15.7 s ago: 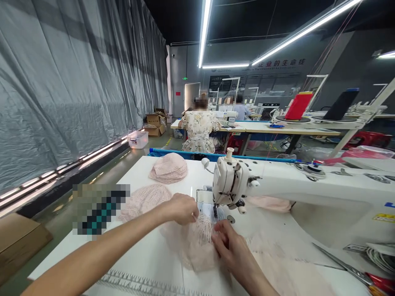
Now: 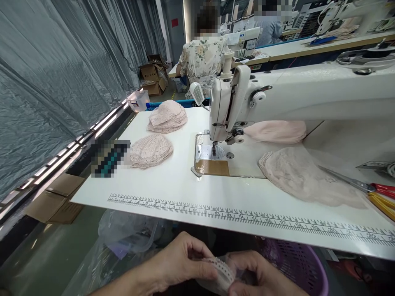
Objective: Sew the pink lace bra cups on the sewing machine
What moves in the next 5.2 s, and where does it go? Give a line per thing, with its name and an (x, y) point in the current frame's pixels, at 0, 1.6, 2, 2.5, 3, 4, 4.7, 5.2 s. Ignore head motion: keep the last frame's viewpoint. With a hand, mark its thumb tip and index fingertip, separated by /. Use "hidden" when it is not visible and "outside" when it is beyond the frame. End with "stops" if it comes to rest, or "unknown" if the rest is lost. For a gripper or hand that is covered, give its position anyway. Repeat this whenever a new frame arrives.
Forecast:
pink lace bra cup: (219, 275) (227, 246) (204, 235) (213, 182) (215, 165) (214, 153) (214, 154) (215, 157)
left hand: (226, 280)/(220, 273) (212, 277)/(229, 279) (198, 241)/(209, 241) (197, 166)/(209, 161) (214, 166)/(212, 155) (211, 158)/(216, 161) (219, 167)/(210, 172) (215, 165)/(215, 172)
right hand: (227, 293)/(230, 291) (259, 259)/(226, 205) (224, 244)/(229, 231) (228, 166)/(224, 164) (222, 169)/(220, 159) (221, 169)/(221, 168) (229, 167)/(223, 175) (217, 181)/(218, 180)

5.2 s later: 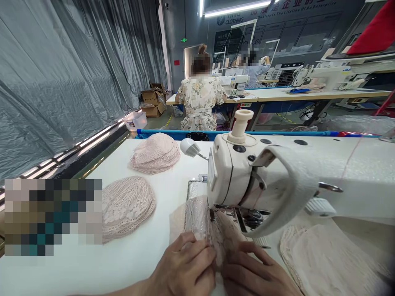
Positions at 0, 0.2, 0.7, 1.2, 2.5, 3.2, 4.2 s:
pink lace bra cup: (211, 230) (211, 229) (207, 218) (206, 215) (201, 208) (194, 191) hidden
left hand: (211, 257)/(212, 269) (216, 257)/(217, 264) (215, 240)/(214, 234) (215, 236)/(215, 224) (207, 232)/(209, 238) (202, 227)/(201, 205) unknown
right hand: (215, 284)/(215, 276) (221, 280)/(219, 282) (221, 267)/(218, 226) (218, 265)/(218, 221) (230, 271)/(220, 239) unknown

